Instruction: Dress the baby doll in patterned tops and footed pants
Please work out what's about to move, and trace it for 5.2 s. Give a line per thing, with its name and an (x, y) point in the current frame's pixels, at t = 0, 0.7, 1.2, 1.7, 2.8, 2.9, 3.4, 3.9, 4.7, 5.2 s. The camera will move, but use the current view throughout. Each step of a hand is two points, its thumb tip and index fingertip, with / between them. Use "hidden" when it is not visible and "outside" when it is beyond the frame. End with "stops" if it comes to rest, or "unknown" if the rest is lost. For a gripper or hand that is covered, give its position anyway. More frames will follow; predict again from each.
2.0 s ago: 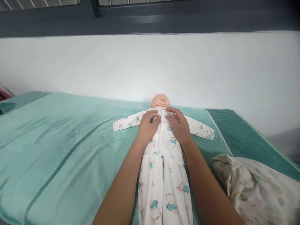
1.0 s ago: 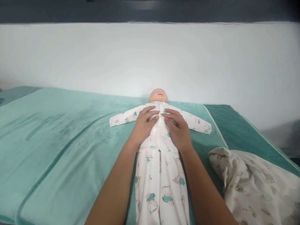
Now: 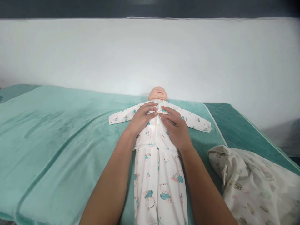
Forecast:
white patterned baby top: (157, 125) (159, 125) (160, 125) (160, 125) (159, 125) (160, 125) (163, 125) (159, 122) (139, 116) (138, 120)
left hand: (158, 113)/(159, 113) (158, 112)/(160, 113) (158, 117)/(161, 120) (160, 125)/(158, 128) (160, 125)/(163, 127) (161, 127)/(163, 126) (160, 124)/(159, 116) (157, 118)/(156, 118) (135, 107)/(133, 103) (142, 106)/(143, 102)
right hand: (162, 117)/(157, 115) (166, 118)/(161, 115) (169, 114)/(166, 123) (165, 117)/(163, 128) (163, 119)/(163, 127) (161, 120)/(165, 125) (173, 116)/(177, 121) (171, 115)/(174, 116) (174, 113)/(175, 108) (175, 108)/(174, 106)

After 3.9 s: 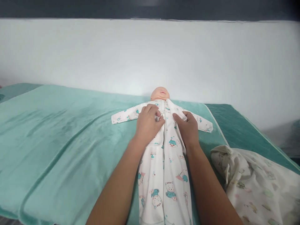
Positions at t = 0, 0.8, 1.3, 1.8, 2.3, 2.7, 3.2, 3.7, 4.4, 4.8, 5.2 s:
baby doll: (164, 127) (164, 127) (164, 127) (164, 127) (164, 127) (164, 127) (164, 127) (161, 124) (167, 121) (169, 119) (166, 122)
white patterned baby top: (162, 121) (142, 116) (140, 119) (137, 130) (136, 129) (136, 129) (136, 130) (136, 134) (141, 130) (141, 130) (136, 133)
left hand: (160, 117)/(160, 118) (138, 107)/(136, 103) (145, 105)/(146, 102) (138, 106)/(140, 104) (133, 108)/(135, 107) (133, 107)/(135, 106) (133, 107)/(133, 108) (133, 107)/(134, 110) (129, 107)/(132, 107) (127, 114)/(130, 111) (137, 114)/(135, 109)
right hand: (174, 114)/(177, 116) (176, 113)/(177, 108) (177, 108)/(176, 106) (175, 105)/(172, 104) (178, 108)/(178, 106) (174, 104)/(166, 102) (175, 100)/(171, 100) (140, 114)/(139, 114) (147, 104)/(146, 105) (149, 102)/(149, 104) (141, 109)/(140, 108)

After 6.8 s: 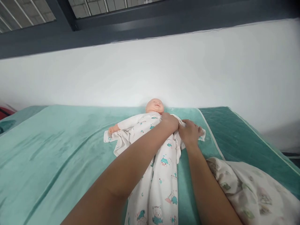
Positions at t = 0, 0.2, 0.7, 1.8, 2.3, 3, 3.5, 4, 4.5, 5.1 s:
baby doll: (155, 130) (150, 129) (147, 129) (142, 129) (145, 134) stops
white patterned baby top: (179, 136) (177, 138) (176, 139) (174, 142) (173, 142) (176, 136) stops
white patterned baby pants: (157, 176) (157, 176) (157, 176) (157, 176) (157, 176) (140, 171) (141, 182) (140, 185) (143, 187) (142, 198)
left hand: (174, 128)/(174, 126) (168, 126)/(169, 124) (170, 127)/(172, 127) (169, 126)/(172, 123) (144, 125)/(145, 120) (132, 129)/(131, 128) (134, 132)/(134, 133) (128, 132)/(126, 133) (126, 147)/(123, 152) (122, 172)/(119, 172)
right hand: (179, 123)/(181, 122) (181, 124)/(181, 122) (183, 124)/(182, 121) (187, 121)/(190, 118) (185, 122)/(186, 120) (147, 127)/(148, 122) (142, 135)/(145, 132) (162, 132)/(164, 142) (152, 164)/(159, 157) (160, 166)/(162, 165)

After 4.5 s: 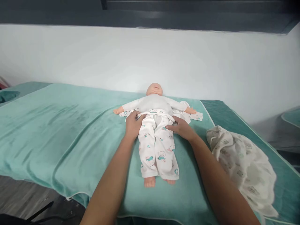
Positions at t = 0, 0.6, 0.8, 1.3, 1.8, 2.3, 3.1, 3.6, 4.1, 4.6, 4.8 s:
white patterned baby pants: (157, 144) (158, 148) (158, 147) (158, 152) (157, 151) (157, 151) (157, 153) (158, 157) (157, 174) (154, 196) (153, 188)
left hand: (144, 115)/(141, 119) (143, 130)/(140, 130) (148, 133)/(143, 126) (148, 136)/(143, 132) (147, 144)/(141, 150) (149, 148)/(145, 140) (147, 150)/(145, 146) (155, 180)/(148, 163) (142, 175)/(140, 168) unknown
right hand: (166, 127)/(170, 125) (173, 128)/(174, 128) (171, 130)/(172, 127) (170, 143)/(174, 145) (168, 141)/(170, 140) (169, 143)/(170, 144) (164, 180)/(170, 159) (163, 180)/(171, 167) (170, 193)/(181, 190) (165, 208)/(166, 200) (163, 205)/(169, 202)

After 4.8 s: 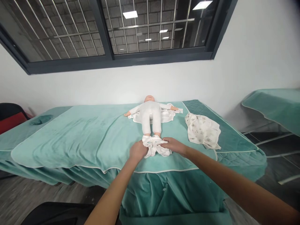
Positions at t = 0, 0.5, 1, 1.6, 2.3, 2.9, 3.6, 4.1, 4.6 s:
baby doll: (151, 112) (151, 112) (151, 112) (151, 112) (151, 112) (147, 111) (143, 105) (111, 107) (110, 111)
white patterned baby pants: (155, 146) (153, 132) (156, 134) (157, 150) (144, 126) (137, 133) (134, 135) stops
left hand: (147, 146)/(147, 147) (139, 136)/(143, 132) (134, 134)/(126, 129) (133, 120)/(123, 120) (141, 124)/(140, 120) (133, 118)/(130, 116) (141, 104)/(144, 108) (109, 110)/(111, 114) (105, 112)/(106, 116)
right hand: (159, 145)/(163, 147) (165, 132)/(173, 131) (166, 119)/(180, 103) (190, 113)/(195, 106) (136, 97)/(140, 98) (144, 102)/(146, 99) (144, 98)/(147, 101) unknown

